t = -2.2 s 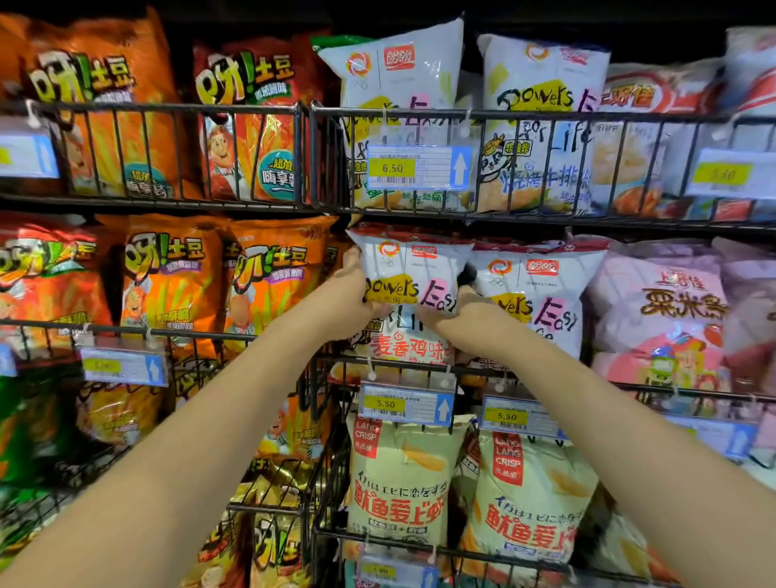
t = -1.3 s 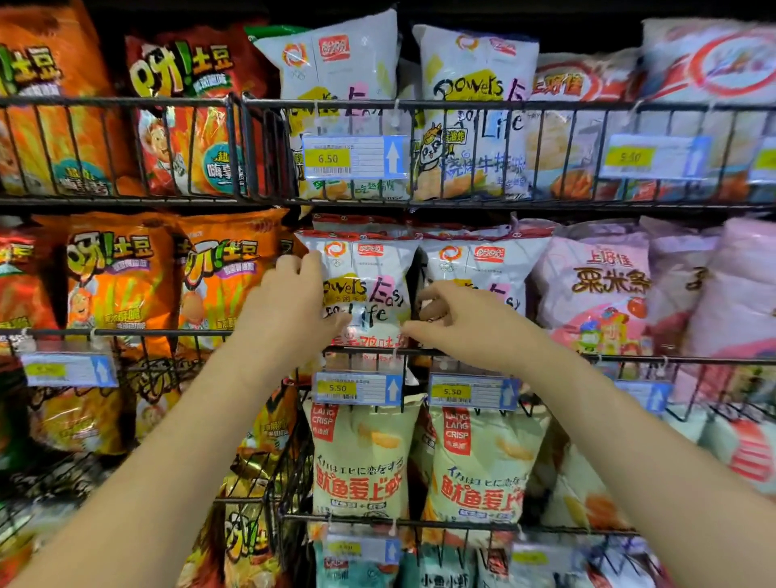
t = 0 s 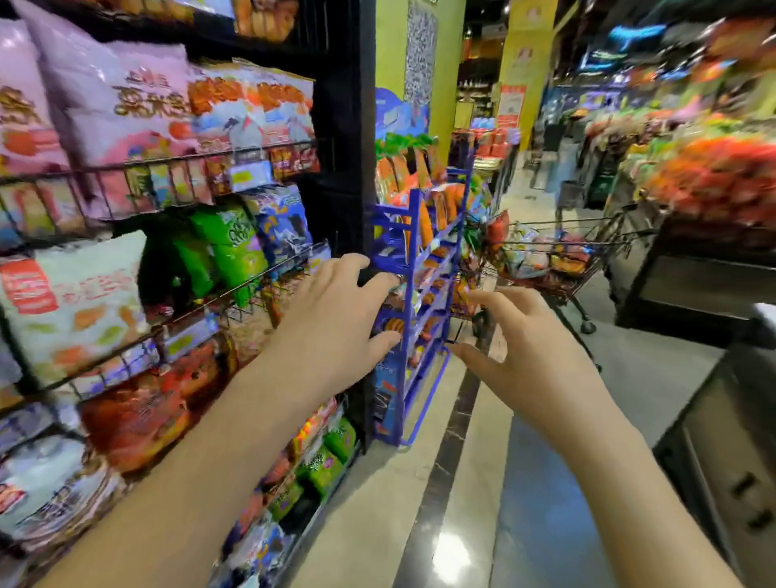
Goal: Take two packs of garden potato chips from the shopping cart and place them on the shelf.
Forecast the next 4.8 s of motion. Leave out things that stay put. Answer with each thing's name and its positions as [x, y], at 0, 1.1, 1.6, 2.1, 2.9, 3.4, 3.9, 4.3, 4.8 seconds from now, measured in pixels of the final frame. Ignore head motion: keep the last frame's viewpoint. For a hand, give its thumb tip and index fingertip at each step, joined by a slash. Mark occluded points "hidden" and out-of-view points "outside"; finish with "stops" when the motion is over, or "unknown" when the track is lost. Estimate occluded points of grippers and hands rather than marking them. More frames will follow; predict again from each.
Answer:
left hand: [403, 327]/[397, 269] [534, 228]/[531, 214] [537, 215]/[535, 205] [554, 208]/[550, 201] [536, 208]/[536, 204] [538, 220]/[536, 219] [550, 236]/[548, 237] [569, 254]/[560, 258] [570, 261]/[566, 262]
right hand: [454, 347]/[467, 291] [565, 230]/[575, 215] [557, 213]/[566, 202] [571, 205]/[577, 198] [552, 205]/[557, 202] [555, 216]/[558, 214] [567, 226]/[569, 225] [578, 234]/[581, 234] [581, 238]/[585, 239]

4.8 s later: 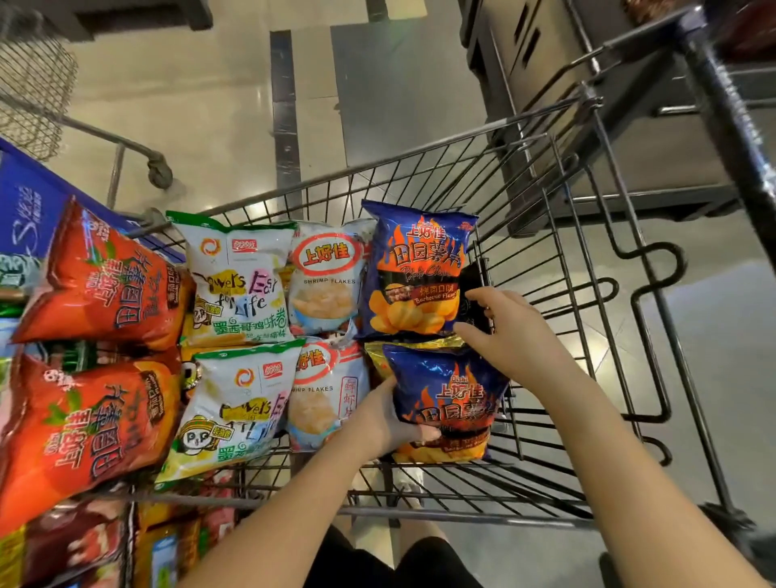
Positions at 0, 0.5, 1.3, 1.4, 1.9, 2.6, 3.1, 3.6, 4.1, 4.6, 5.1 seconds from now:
blue barbecue potato chip bag: [445, 402] [373, 350] [288, 307] [281, 304] [176, 282] outside hidden hidden hidden hidden hidden
blue barbecue potato chip bag: [416, 273] [416, 273] [410, 264] [407, 257] [423, 244] [239, 255] outside hidden hidden hidden hidden
left hand: [436, 439]/[417, 383] [372, 374]/[351, 346] [262, 310]/[252, 280] [252, 309]/[242, 278] [83, 305]/[135, 242] outside unknown
right hand: [456, 323]/[465, 289] [461, 262]/[466, 265] [400, 291]/[429, 264] [399, 284]/[429, 256] [432, 280]/[453, 229] [236, 289]/[252, 237] outside unknown

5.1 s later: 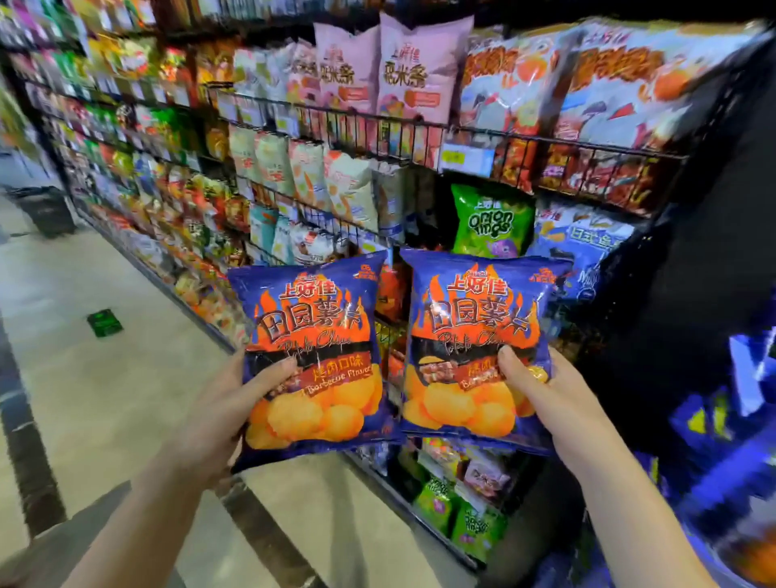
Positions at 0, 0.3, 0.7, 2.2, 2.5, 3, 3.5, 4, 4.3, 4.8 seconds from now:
blue barbecue potato chip bag: [312, 358] [342, 241] [384, 122] outside outside outside outside outside outside outside
blue barbecue potato chip bag: [478, 349] [496, 265] [559, 141] outside outside outside outside outside outside outside
left hand: [302, 369]/[300, 338] [322, 243]/[336, 231] [355, 117]/[384, 121] outside outside outside outside outside outside outside
right hand: [498, 345]/[494, 334] [506, 258]/[509, 250] [572, 128]/[575, 133] outside outside outside outside outside outside outside

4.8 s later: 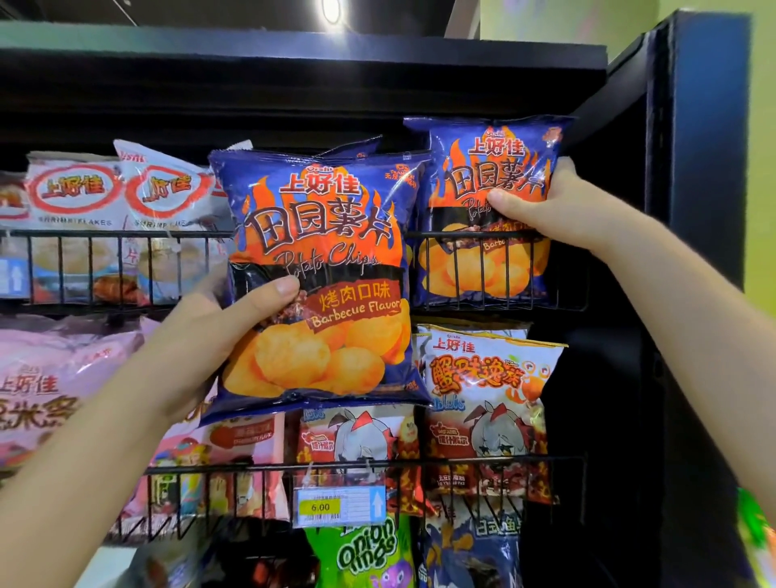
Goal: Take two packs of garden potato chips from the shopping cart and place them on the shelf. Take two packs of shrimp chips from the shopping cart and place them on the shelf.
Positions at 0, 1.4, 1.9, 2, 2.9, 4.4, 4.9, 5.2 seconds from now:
blue barbecue potato chip bag: [320, 281] [330, 164] [331, 213] [330, 214] [313, 214] hidden hidden hidden
left hand: [294, 300]/[292, 264] [293, 159]/[256, 99] [300, 196]/[275, 155] [301, 200]/[281, 162] [457, 409]/[454, 335] unknown
right hand: [487, 194]/[534, 173] [351, 152]/[387, 128] [345, 203]/[392, 201] [345, 205]/[395, 196] [509, 419]/[517, 327] unknown

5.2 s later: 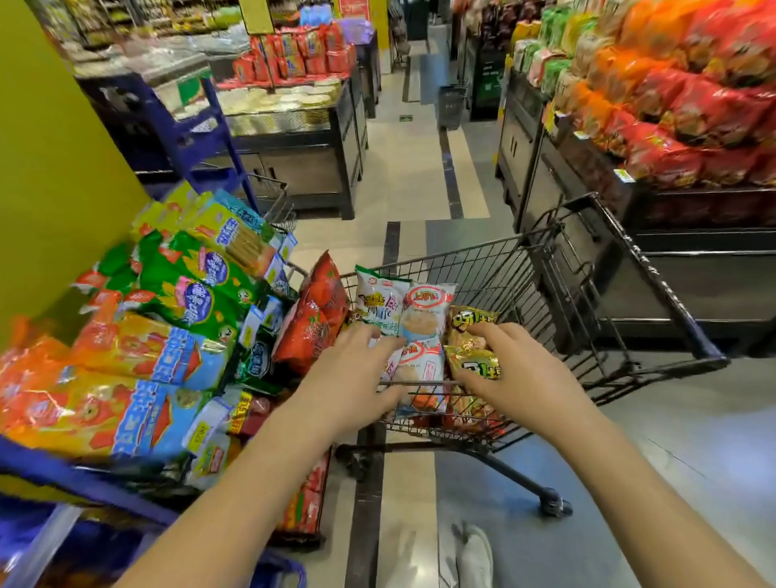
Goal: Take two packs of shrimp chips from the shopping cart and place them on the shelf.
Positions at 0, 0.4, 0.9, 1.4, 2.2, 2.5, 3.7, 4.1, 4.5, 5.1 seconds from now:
white Oishi shrimp flakes bag: [420, 373] [420, 373] [420, 373] [420, 373] [420, 375] [425, 361] [489, 319] [493, 304] [499, 273] [457, 219]
white Oishi shrimp flakes bag: [426, 312] [426, 312] [426, 312] [426, 312] [426, 312] [426, 312] [424, 314] [429, 297] [427, 264] [370, 223]
left hand: [409, 382]/[403, 331] [429, 321]/[421, 296] [413, 327]/[406, 309] [405, 343]/[400, 327] [406, 346]/[397, 334] [406, 343]/[398, 332] [429, 323]/[421, 316] [438, 305]/[426, 297] [439, 253]/[410, 257] [380, 216]/[362, 208]
right hand: [453, 365]/[467, 318] [463, 310]/[468, 285] [439, 324]/[446, 305] [422, 359]/[437, 354] [410, 363]/[433, 370] [416, 347]/[438, 358] [487, 315]/[494, 314] [492, 296]/[504, 302] [502, 263]/[505, 264] [464, 208]/[459, 204]

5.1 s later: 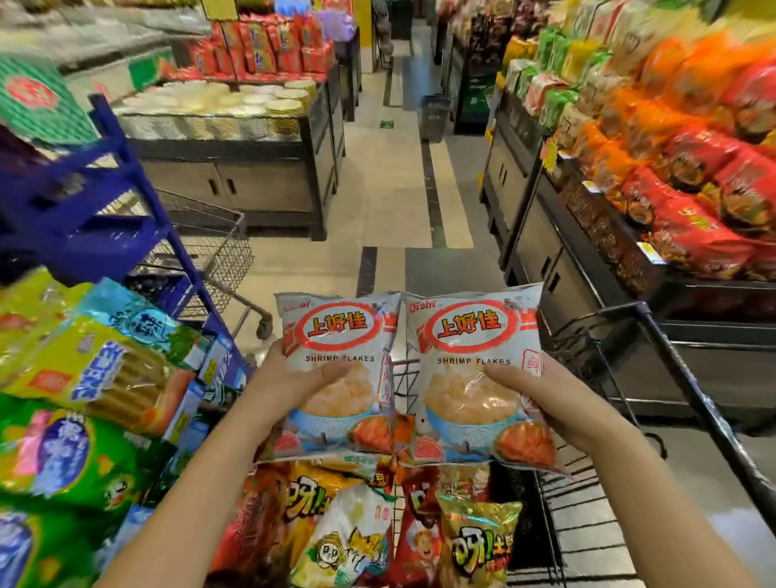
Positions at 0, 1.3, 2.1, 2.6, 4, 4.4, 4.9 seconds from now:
white Oishi shrimp flakes bag: [475, 378] outside hidden hidden hidden hidden hidden
right hand: [490, 372]/[479, 352] outside unknown

